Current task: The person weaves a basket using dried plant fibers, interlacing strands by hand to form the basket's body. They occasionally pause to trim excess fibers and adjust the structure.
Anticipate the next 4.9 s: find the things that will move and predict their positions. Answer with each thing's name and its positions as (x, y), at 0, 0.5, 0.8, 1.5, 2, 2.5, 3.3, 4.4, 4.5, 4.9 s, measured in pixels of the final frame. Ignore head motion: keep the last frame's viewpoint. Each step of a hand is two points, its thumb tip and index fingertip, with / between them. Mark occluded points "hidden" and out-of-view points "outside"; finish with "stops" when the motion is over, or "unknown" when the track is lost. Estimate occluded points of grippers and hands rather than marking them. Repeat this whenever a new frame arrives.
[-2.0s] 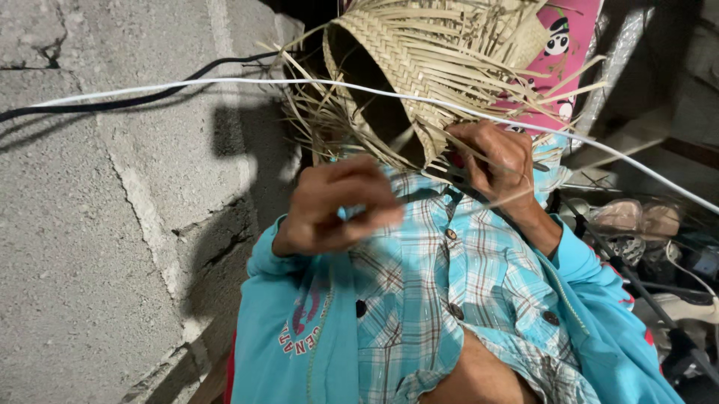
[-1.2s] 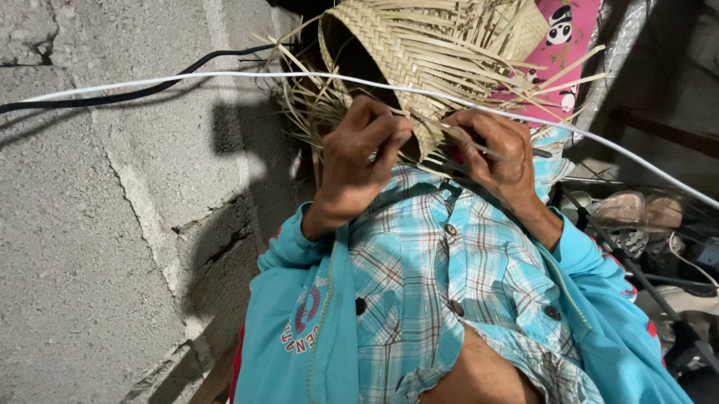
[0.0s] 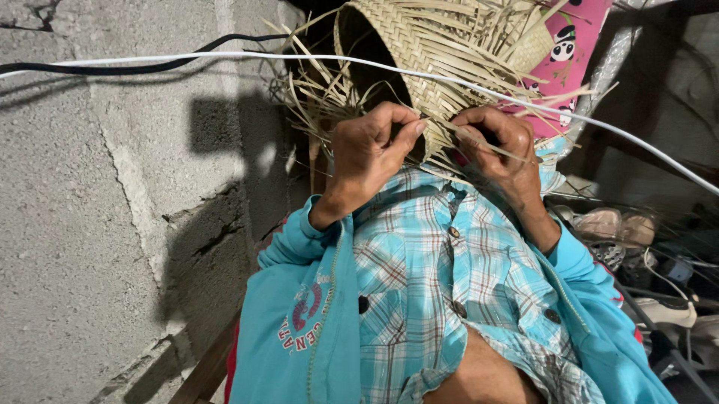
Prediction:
thin metal weaving tool: hidden hidden hidden hidden hidden hidden hidden (506, 162) (510, 161) (525, 177)
left hand: (420, 123)/(409, 123) (420, 125)/(406, 129) (417, 125)/(405, 130) (418, 124)/(407, 132) (420, 126)/(409, 133) (425, 121)/(415, 127) (417, 129)/(405, 137) (424, 133)/(415, 130) (422, 136)/(415, 130) (406, 148)/(382, 136)
right hand: (459, 129)/(460, 125) (461, 125)/(454, 129) (459, 128)/(453, 130) (462, 126)/(457, 129) (465, 127)/(460, 129) (464, 130)/(461, 129) (459, 131)/(455, 130) (465, 150)/(455, 128) (465, 152)/(451, 128) (483, 163)/(464, 131)

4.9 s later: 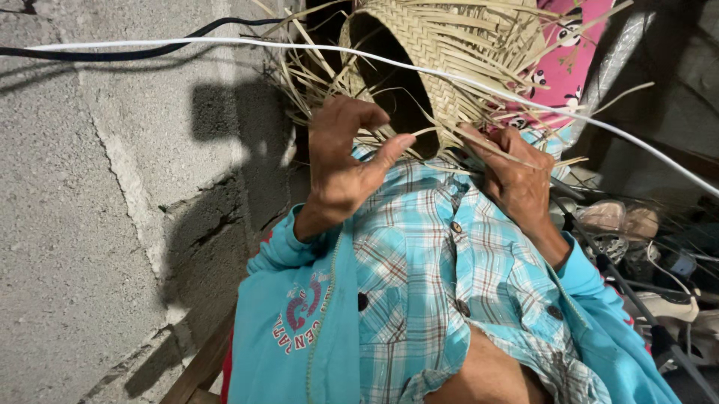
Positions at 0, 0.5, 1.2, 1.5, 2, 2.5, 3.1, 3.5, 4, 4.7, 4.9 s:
thin metal weaving tool: (528, 174) (559, 186) hidden hidden hidden (530, 168) (516, 158) (506, 147) (505, 150) (489, 141) (488, 139)
left hand: (407, 143)/(382, 130) (457, 151)/(451, 125) (445, 127)/(438, 124) (445, 123)/(428, 122) (424, 109)/(422, 129) (431, 114)/(430, 130) (428, 111)/(424, 128) (429, 114)/(430, 126) (416, 121)/(412, 100) (429, 128)/(423, 131) (425, 124)/(415, 130)
right hand: (485, 160)/(466, 126) (518, 166)/(499, 131) (582, 192)/(575, 160) (596, 193)/(589, 162) (567, 173)/(560, 147) (485, 161)/(467, 126) (469, 159)/(452, 120) (465, 144)/(457, 123) (460, 137)/(458, 126) stops

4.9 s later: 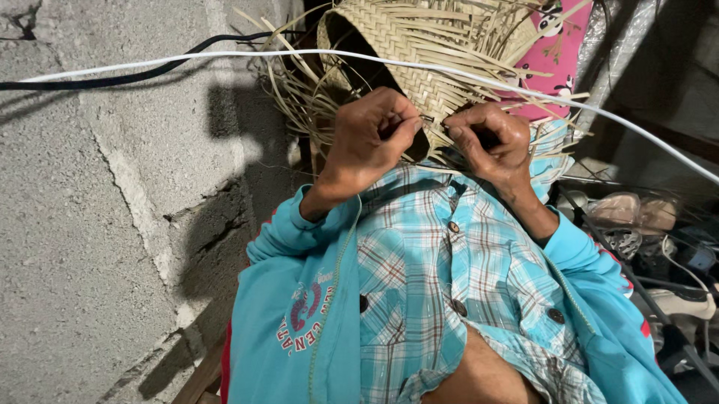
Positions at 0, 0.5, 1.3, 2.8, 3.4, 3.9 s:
thin metal weaving tool: (485, 132) (484, 135) (503, 147) (512, 159) hidden hidden
left hand: (417, 122)/(407, 128) (424, 121)/(418, 123) (425, 133)/(395, 106) (435, 130)/(434, 129) (425, 120)/(414, 126) (423, 111)/(418, 117)
right hand: (457, 127)/(454, 123) (458, 129)/(453, 125) (468, 142)/(453, 121) (467, 153)/(447, 126) (549, 174)/(539, 152) (496, 160)/(479, 134)

